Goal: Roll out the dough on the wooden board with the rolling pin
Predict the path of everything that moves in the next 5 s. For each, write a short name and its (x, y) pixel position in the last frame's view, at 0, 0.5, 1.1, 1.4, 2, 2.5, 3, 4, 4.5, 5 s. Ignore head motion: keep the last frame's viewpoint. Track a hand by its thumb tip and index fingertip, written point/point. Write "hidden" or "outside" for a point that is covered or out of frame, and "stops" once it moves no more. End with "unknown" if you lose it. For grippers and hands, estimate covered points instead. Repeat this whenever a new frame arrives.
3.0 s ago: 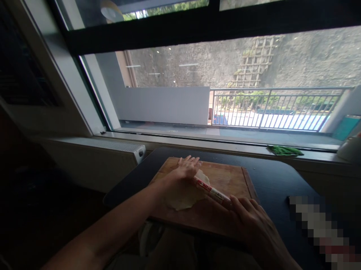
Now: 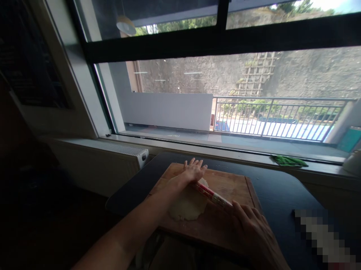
wooden rolling pin with label: (214, 197) (213, 198) (207, 204) (215, 197) (212, 201) (210, 206) (217, 192) (224, 189) (206, 197) (211, 194)
flat round of dough: (188, 201) (188, 201) (188, 201) (188, 201) (188, 201) (188, 201) (188, 201) (188, 193) (186, 195) (187, 200)
left hand: (207, 167)/(204, 162) (206, 170)/(201, 165) (195, 182)/(194, 173) (208, 165)/(202, 162) (201, 174)/(197, 169) (196, 179)/(195, 171) (208, 154)/(207, 157) (197, 174)/(196, 174) (181, 169)/(182, 170) (204, 170)/(202, 170)
right hand: (235, 218)/(231, 203) (235, 220)/(231, 205) (233, 232)/(227, 213) (238, 216)/(233, 203) (236, 223)/(230, 208) (235, 229)/(229, 212) (233, 212)/(229, 201) (241, 213)/(239, 204) (233, 220)/(229, 207) (232, 213)/(226, 199)

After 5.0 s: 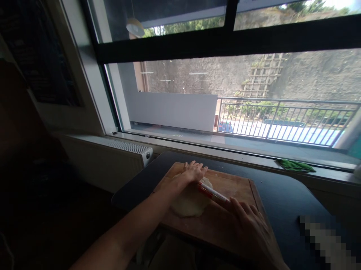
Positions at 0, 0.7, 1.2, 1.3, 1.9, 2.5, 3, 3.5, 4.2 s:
wooden rolling pin with label: (214, 194) (217, 195) (217, 197) (219, 195) (216, 199) (212, 205) (218, 195) (216, 196) (212, 202)
left hand: (207, 170)/(205, 170) (206, 169)/(203, 168) (207, 170)/(202, 168) (208, 164)/(203, 164) (206, 172)/(201, 167) (199, 181)/(196, 173) (209, 165)/(203, 163) (207, 168)/(202, 164) (201, 176)/(197, 170)
right hand: (235, 215)/(230, 200) (237, 215)/(236, 200) (235, 210)/(236, 199) (235, 207)/(236, 197) (234, 213)/(234, 203) (232, 227)/(232, 207) (235, 210)/(235, 199) (236, 214)/(236, 198) (232, 220)/(231, 207)

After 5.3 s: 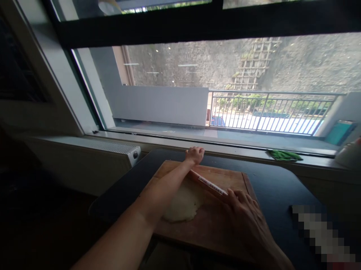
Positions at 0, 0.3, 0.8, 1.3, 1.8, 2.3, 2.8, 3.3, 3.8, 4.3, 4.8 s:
wooden rolling pin with label: (212, 187) (220, 184) (220, 184) (199, 195) (148, 194) (144, 204) (148, 207) (142, 196) (146, 204) (154, 199) (203, 185)
flat round of dough: (182, 200) (180, 195) (184, 192) (181, 198) stops
left hand: (203, 148)/(201, 150) (190, 166)/(189, 163) (189, 171)/(187, 172) (174, 175)/(178, 175) (122, 211)/(130, 196) (119, 224)/(126, 204) (122, 224)/(129, 207) (115, 217)/(121, 200) (125, 219)/(131, 203) (152, 203)/(157, 190) unknown
right hand: (230, 205)/(228, 191) (238, 206)/(236, 196) (239, 208)/(236, 198) (223, 216)/(219, 206) (174, 163)/(176, 162) (166, 174)/(166, 171) (172, 182)/(172, 173) (158, 162)/(163, 157) (169, 175)/(170, 172) (180, 189)/(178, 183) (225, 201)/(220, 199)

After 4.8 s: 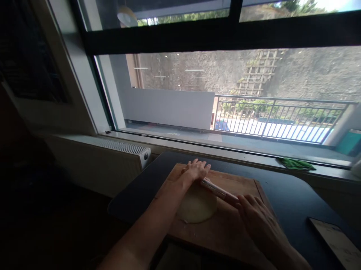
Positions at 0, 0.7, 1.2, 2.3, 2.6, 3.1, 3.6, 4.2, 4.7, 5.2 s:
wooden rolling pin with label: (218, 191) (222, 196) (215, 203) (224, 192) (233, 190) (235, 195) (219, 211) (220, 211) (225, 202) (226, 205)
flat round of dough: (197, 202) (197, 202) (197, 202) (197, 202) (190, 197) (192, 197) (189, 200) stops
right hand: (241, 209)/(236, 206) (245, 218)/(237, 201) (238, 227)/(230, 209) (249, 219)/(241, 205) (256, 221)/(252, 210) (254, 224)/(250, 210) (251, 237)/(242, 219) (250, 233)/(245, 216) (253, 225)/(250, 211) (253, 227)/(249, 212)

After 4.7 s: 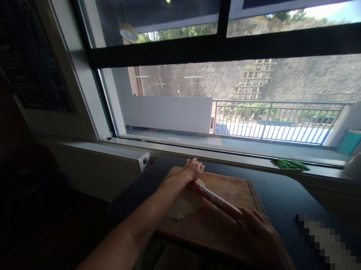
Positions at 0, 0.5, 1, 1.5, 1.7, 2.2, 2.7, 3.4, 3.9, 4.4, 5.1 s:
wooden rolling pin with label: (218, 201) (218, 204) (214, 204) (221, 200) (217, 204) (221, 201) (217, 205) (225, 195) (227, 196) (226, 193) (220, 204)
left hand: (204, 166)/(202, 170) (201, 178)/(202, 173) (198, 178)/(198, 175) (212, 162)/(208, 161) (201, 171)/(201, 168) (212, 163)/(209, 160) (197, 174)/(198, 170) (196, 177)/(197, 177) (203, 179)/(201, 180) (188, 177)/(185, 177) (207, 171)/(206, 170)
right hand: (241, 221)/(240, 209) (242, 223)/(239, 209) (240, 226)/(236, 212) (244, 220)/(242, 207) (241, 225)/(238, 212) (243, 222)/(240, 208) (241, 225)/(238, 210) (244, 221)/(245, 215) (245, 220)/(245, 214) (248, 222)/(247, 214) (243, 222)/(239, 213)

